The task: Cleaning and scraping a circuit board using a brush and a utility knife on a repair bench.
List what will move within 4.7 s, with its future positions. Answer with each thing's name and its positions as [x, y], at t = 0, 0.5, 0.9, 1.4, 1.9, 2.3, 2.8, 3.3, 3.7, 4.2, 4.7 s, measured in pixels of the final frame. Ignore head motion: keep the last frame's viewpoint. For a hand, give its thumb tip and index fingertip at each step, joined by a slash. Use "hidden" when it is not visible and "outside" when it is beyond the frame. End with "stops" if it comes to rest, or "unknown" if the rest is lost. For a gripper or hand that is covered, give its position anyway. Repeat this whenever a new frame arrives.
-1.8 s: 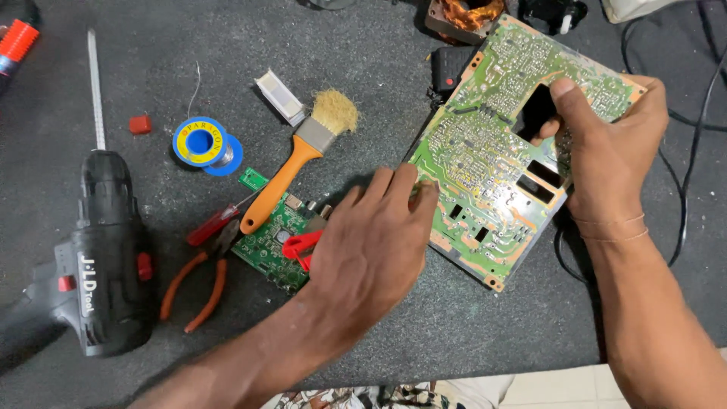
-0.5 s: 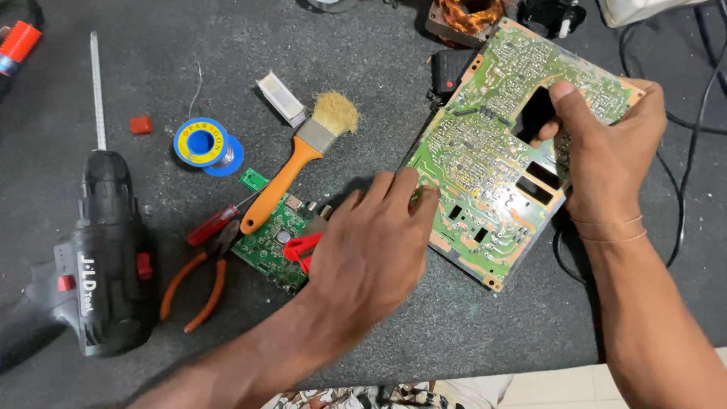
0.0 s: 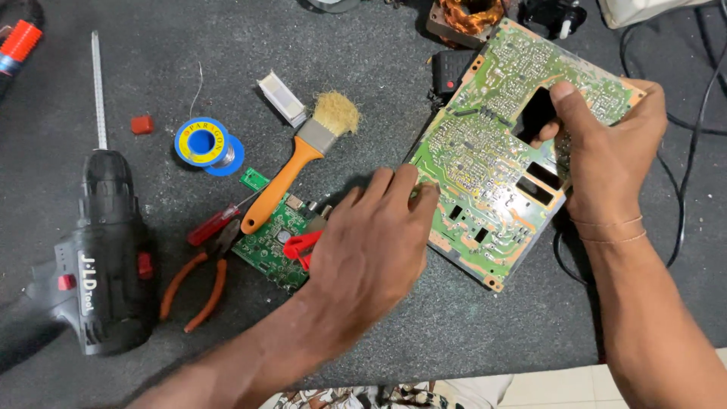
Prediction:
left hand: [413, 220]/[422, 205] [413, 213]/[420, 196] [410, 216]/[419, 203] [410, 215]/[418, 193] [410, 213]/[416, 197] [408, 212]/[414, 193] [403, 210]/[413, 201] [404, 204]/[414, 195] [407, 213]/[414, 196] stops

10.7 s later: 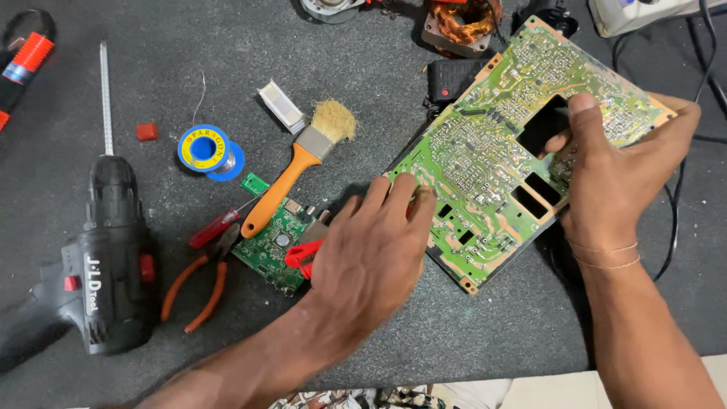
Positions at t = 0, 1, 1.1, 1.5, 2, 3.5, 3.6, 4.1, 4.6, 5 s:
large green circuit board: [511, 156] [509, 155] [509, 154] [509, 155] [509, 155] [511, 153] [512, 153] [512, 152] [510, 150] [513, 179]
red utility knife: [312, 250] [312, 252] [312, 254] [311, 251] [311, 252] [312, 256] [315, 253] [310, 252] [300, 256] [270, 266]
left hand: [410, 224]/[422, 203] [410, 220]/[420, 211] [411, 221]/[420, 215] [407, 223]/[418, 207] [410, 220]/[419, 203] [409, 220]/[422, 206] [411, 223]/[426, 206] [407, 222]/[421, 203] [411, 224]/[419, 200] [396, 206]/[397, 203]
right hand: [582, 95]/[636, 111] [576, 97]/[628, 114] [578, 96]/[628, 113] [577, 98]/[628, 113] [577, 98]/[628, 113] [589, 94]/[645, 113] [592, 94]/[649, 113] [596, 94]/[653, 114] [609, 92]/[643, 111] [656, 115]/[629, 122]

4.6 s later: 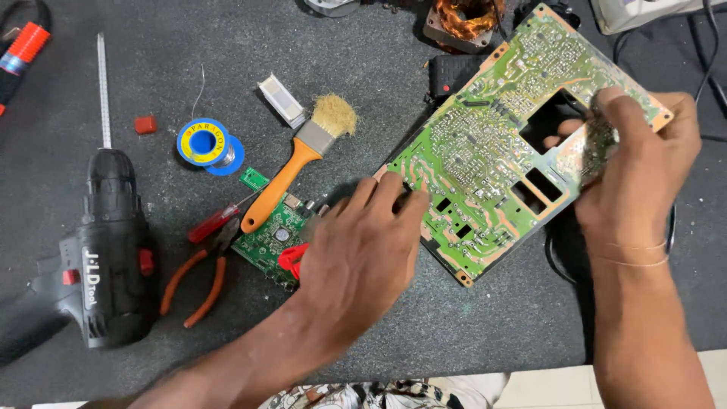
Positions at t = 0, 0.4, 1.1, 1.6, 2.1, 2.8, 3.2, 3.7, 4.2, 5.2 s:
large green circuit board: [510, 149] [513, 178] [498, 220] [497, 227] [495, 222] [488, 221] stops
red utility knife: [302, 253] [273, 263] [383, 214] [443, 250] [507, 241] [502, 231] [498, 227] stops
left hand: [412, 222]/[420, 198] [398, 204]/[399, 200] [409, 208]/[410, 191] [436, 225]/[425, 204] [413, 199]/[411, 169] [414, 196]/[406, 172] stops
right hand: [609, 92]/[642, 112] [655, 115]/[628, 122] [581, 130]/[597, 151] [427, 270]/[444, 172] [501, 261]/[450, 221] [483, 232]/[441, 219] [481, 227]/[439, 217] stops

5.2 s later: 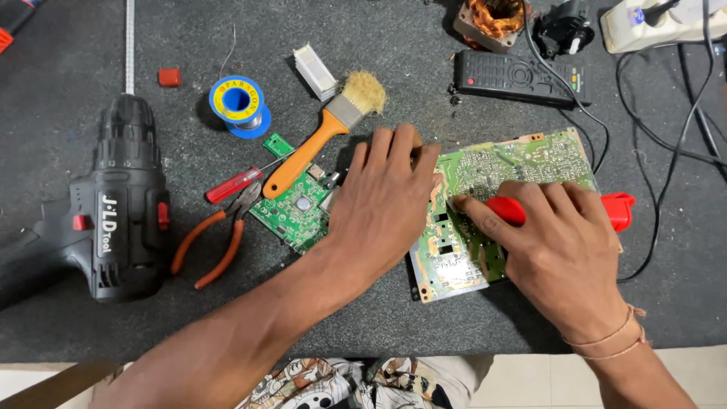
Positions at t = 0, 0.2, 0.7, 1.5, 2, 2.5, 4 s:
right hand: [499, 206]/[461, 201] [503, 209]/[461, 197] [504, 205]/[463, 198] [509, 209]/[461, 198] [510, 209]/[464, 196] [516, 215]/[463, 201] [515, 214]/[467, 199]

